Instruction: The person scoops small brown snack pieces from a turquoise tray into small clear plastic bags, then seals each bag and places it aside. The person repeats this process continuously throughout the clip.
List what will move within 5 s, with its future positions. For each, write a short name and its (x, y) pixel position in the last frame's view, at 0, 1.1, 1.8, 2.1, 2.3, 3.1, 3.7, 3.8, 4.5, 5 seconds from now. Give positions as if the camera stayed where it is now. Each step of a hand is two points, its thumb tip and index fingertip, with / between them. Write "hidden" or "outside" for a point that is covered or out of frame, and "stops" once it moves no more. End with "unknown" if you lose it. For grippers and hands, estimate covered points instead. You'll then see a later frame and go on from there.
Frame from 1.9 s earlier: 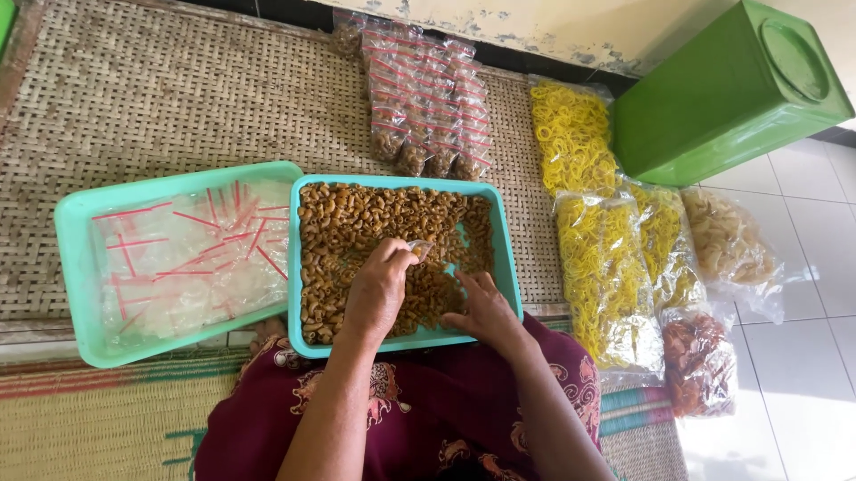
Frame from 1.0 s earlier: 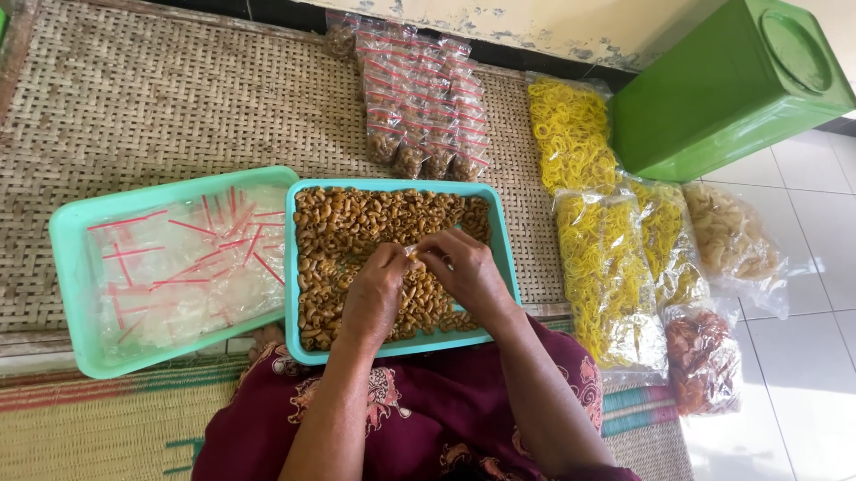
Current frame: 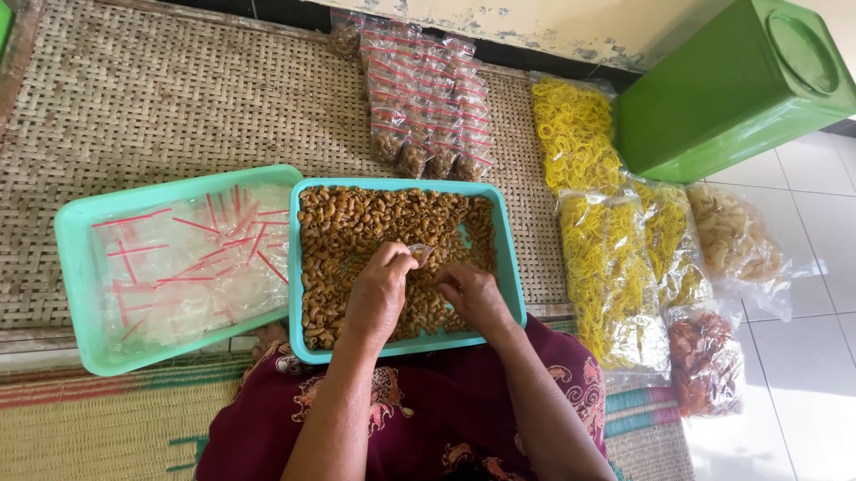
right hand: (438, 287)/(435, 278) (414, 286)/(424, 253) (415, 255)/(409, 235) (448, 287)/(461, 239) (431, 284)/(439, 237) (432, 265)/(429, 236) (422, 298)/(426, 262) (429, 284)/(423, 267) (432, 263)/(433, 237) (409, 296)/(421, 252)

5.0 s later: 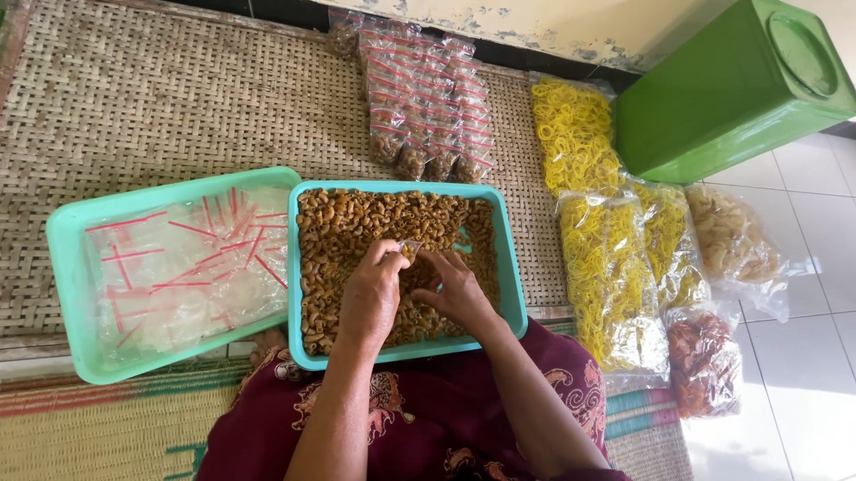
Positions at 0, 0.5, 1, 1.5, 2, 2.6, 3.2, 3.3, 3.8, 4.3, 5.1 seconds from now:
small clear zip bag of brown snacks: (408, 250) (409, 251) (408, 249) (406, 252) (405, 251) (406, 252) (409, 255) (409, 256) (413, 265) (413, 273) (401, 282)
left hand: (395, 269)/(403, 268) (396, 271)/(404, 271) (395, 267)/(403, 269) (393, 267)/(400, 270) (393, 272)/(405, 269) (393, 273)/(401, 271) (392, 273)/(401, 274) (394, 272)/(404, 275) (393, 271)/(404, 276) (395, 282)/(407, 284) (384, 288)/(391, 292)
right hand: (409, 297)/(421, 252) (423, 259)/(419, 248) (436, 316)/(448, 265) (411, 284)/(414, 261) (407, 251)/(406, 233) (424, 287)/(438, 236) (433, 262)/(432, 253) (425, 255)/(421, 247) (431, 309)/(436, 267) (437, 298)/(436, 291) (447, 323)/(440, 294)

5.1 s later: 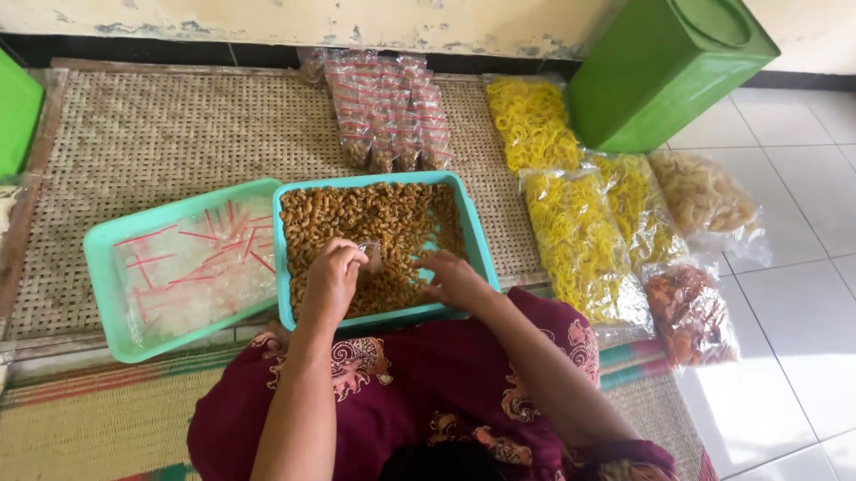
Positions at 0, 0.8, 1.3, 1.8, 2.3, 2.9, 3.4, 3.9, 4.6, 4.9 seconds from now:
small clear zip bag of brown snacks: (370, 255) (377, 239) (380, 235) (381, 237) (383, 245) (381, 244) (381, 242) (382, 247) (364, 145) (357, 165)
left hand: (356, 262)/(362, 264) (371, 253)/(377, 252) (375, 248)/(380, 246) (381, 243)/(376, 218) (372, 244)/(374, 240) (378, 233)/(377, 232) (374, 233)/(378, 235) (372, 234)/(380, 240) (377, 234)/(385, 240) (381, 238)/(389, 242)
right hand: (422, 293)/(412, 268) (382, 232)/(376, 221) (381, 248)/(385, 240) (381, 236)/(389, 230) (379, 239)/(382, 217) (381, 235)/(383, 232) (378, 230)/(379, 230) (383, 234)/(383, 230) (379, 135)/(381, 141) (362, 152)/(364, 156)

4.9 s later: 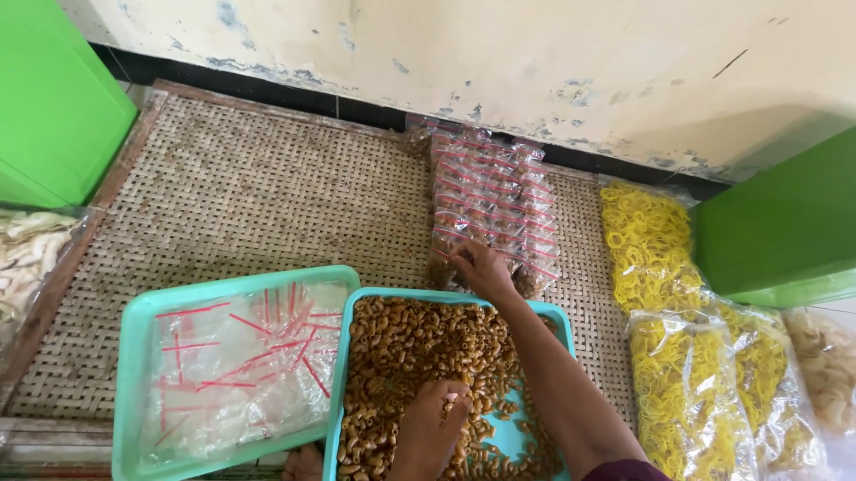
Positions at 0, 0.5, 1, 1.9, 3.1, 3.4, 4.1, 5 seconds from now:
small clear zip bag with red strip: hidden hidden hidden hidden (467, 456) outside (494, 455) outside
left hand: (464, 394)/(469, 392) (465, 402)/(466, 392) (350, 383)/(370, 343) (294, 360)/(292, 359) (470, 471)/(454, 461) (483, 478)/(459, 470) outside/(459, 478) outside/(505, 471)
right hand: (453, 256)/(453, 259) (493, 342)/(502, 362) (502, 442)/(500, 434) (495, 451)/(491, 435) outside/(514, 434) outside (527, 458)/(529, 446) outside

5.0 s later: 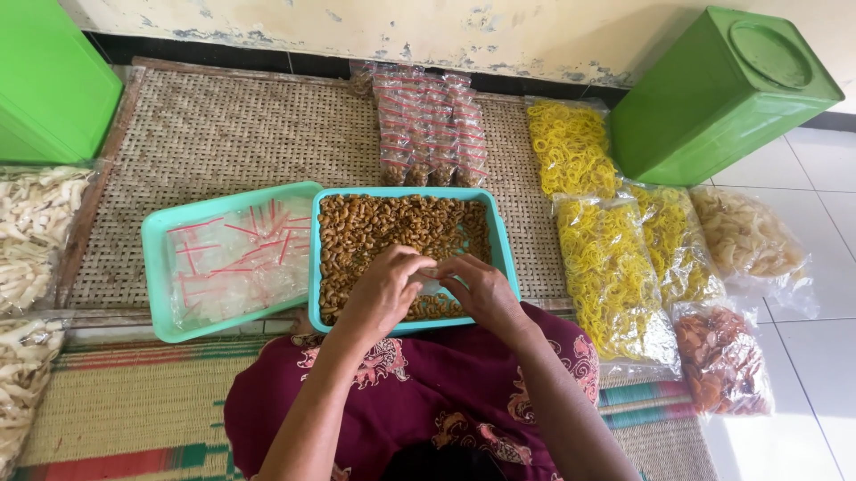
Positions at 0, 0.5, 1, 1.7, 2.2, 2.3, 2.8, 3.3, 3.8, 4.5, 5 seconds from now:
small clear zip bag with red strip: (429, 278) (444, 280) (410, 254) (409, 240) (413, 246) (413, 240) (408, 241) stops
left hand: (415, 284)/(430, 264) (425, 289)/(436, 289) (396, 265)/(400, 267) (396, 258)/(404, 255) (400, 265)/(409, 261) (402, 265)/(411, 263) (400, 258)/(412, 261) (396, 260)/(404, 258) stops
right hand: (436, 279)/(435, 277) (441, 270)/(439, 272) (455, 284)/(455, 246) (424, 289)/(421, 260) (436, 253)/(431, 246) (427, 243)/(421, 234) (413, 243)/(406, 223) (433, 310)/(444, 270) (422, 281)/(420, 269) (403, 236)/(400, 226) (447, 273)/(460, 235)

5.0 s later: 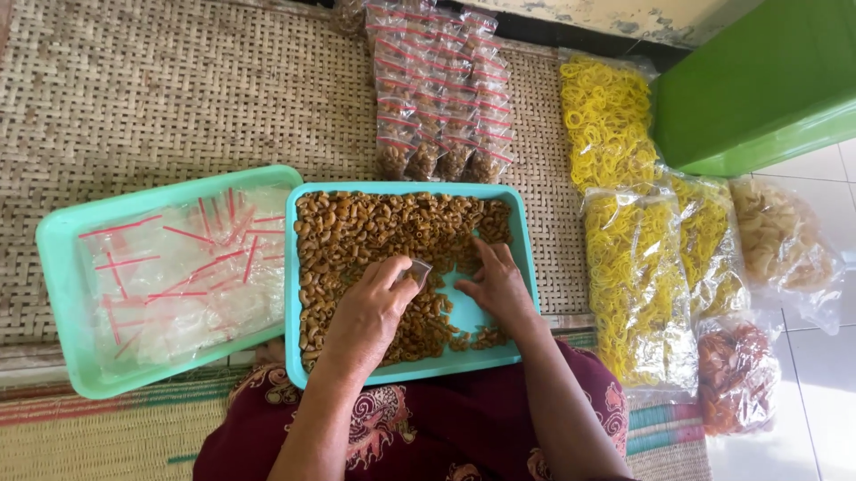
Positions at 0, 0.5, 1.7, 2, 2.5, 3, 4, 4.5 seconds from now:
right hand: (459, 288)/(476, 239) (437, 270)/(439, 238) (463, 314)/(477, 270) (436, 304)/(453, 252) (431, 284)/(435, 263) (423, 281)/(418, 255) (427, 292)/(430, 265) (423, 286)/(422, 268)

